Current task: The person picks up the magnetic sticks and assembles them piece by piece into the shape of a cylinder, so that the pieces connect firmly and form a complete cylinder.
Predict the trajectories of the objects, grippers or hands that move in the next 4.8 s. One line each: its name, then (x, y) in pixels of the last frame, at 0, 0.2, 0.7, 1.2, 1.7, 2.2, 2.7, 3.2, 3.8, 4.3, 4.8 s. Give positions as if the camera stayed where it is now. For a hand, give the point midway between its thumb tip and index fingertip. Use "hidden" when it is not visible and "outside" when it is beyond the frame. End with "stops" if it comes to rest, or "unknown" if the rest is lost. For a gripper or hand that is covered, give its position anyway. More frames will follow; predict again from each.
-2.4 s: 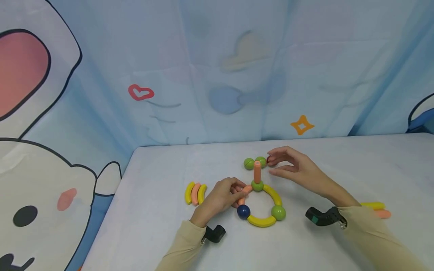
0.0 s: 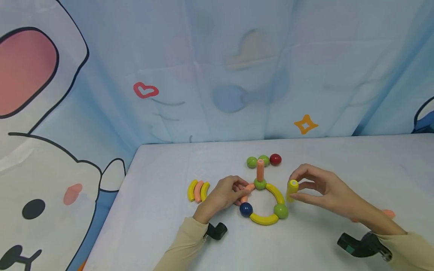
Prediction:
straight yellow magnetic stick: (292, 190) (288, 197) (284, 201) stops
straight pink magnetic stick: (383, 215) (383, 215) (383, 215) (383, 215) (383, 215) (370, 216) (359, 214) (336, 196) (259, 170) (239, 198) (243, 198)
right hand: (301, 189) (296, 195) (293, 198) (294, 198) (338, 196) (363, 212) (361, 210) (335, 194) (268, 173) (248, 197) (251, 197)

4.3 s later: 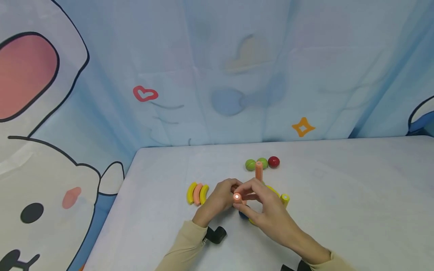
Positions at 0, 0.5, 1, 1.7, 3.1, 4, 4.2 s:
red magnetic ball: (273, 162) (273, 162) (273, 162) (273, 162) (282, 173) (281, 161) (273, 152)
right hand: (247, 198) (250, 199) (253, 197) (294, 166) (288, 173) (288, 163) (280, 155)

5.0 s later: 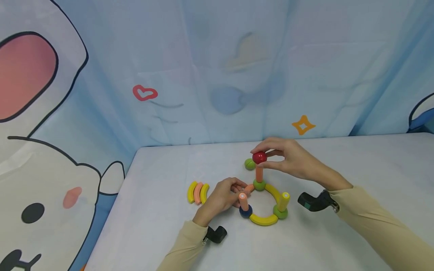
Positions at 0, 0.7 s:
right hand: (267, 161) (276, 148)

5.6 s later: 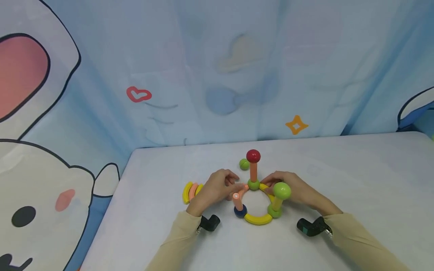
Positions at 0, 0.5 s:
left hand: (253, 181) (259, 162)

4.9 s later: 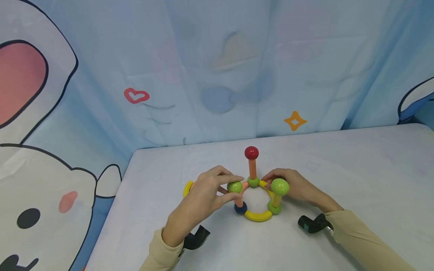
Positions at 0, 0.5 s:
left hand: (253, 188) (243, 177)

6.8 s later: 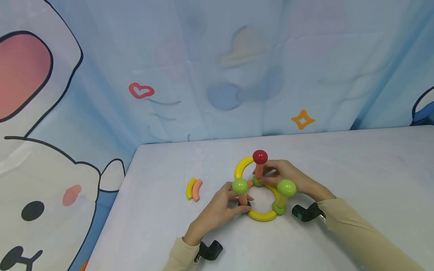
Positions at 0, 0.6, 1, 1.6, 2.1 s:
straight yellow magnetic stick: (281, 201) (282, 201) (273, 207) (241, 202) (239, 201)
straight pink magnetic stick: (243, 199) (243, 199) (238, 187) (249, 169) (254, 171)
red magnetic ball: (260, 157) (260, 157) (270, 158) (280, 180) (281, 188)
green magnetic ball: (287, 188) (286, 188) (276, 196) (239, 191) (237, 190)
green magnetic ball: (240, 186) (240, 186) (236, 173) (249, 156) (256, 157)
curved yellow magnetic stick: (241, 165) (242, 165) (249, 157) (270, 160) (277, 167)
left hand: (263, 203) (263, 202) (254, 193) (257, 175) (255, 177)
right hand: (267, 178) (267, 179) (275, 181) (286, 199) (290, 199)

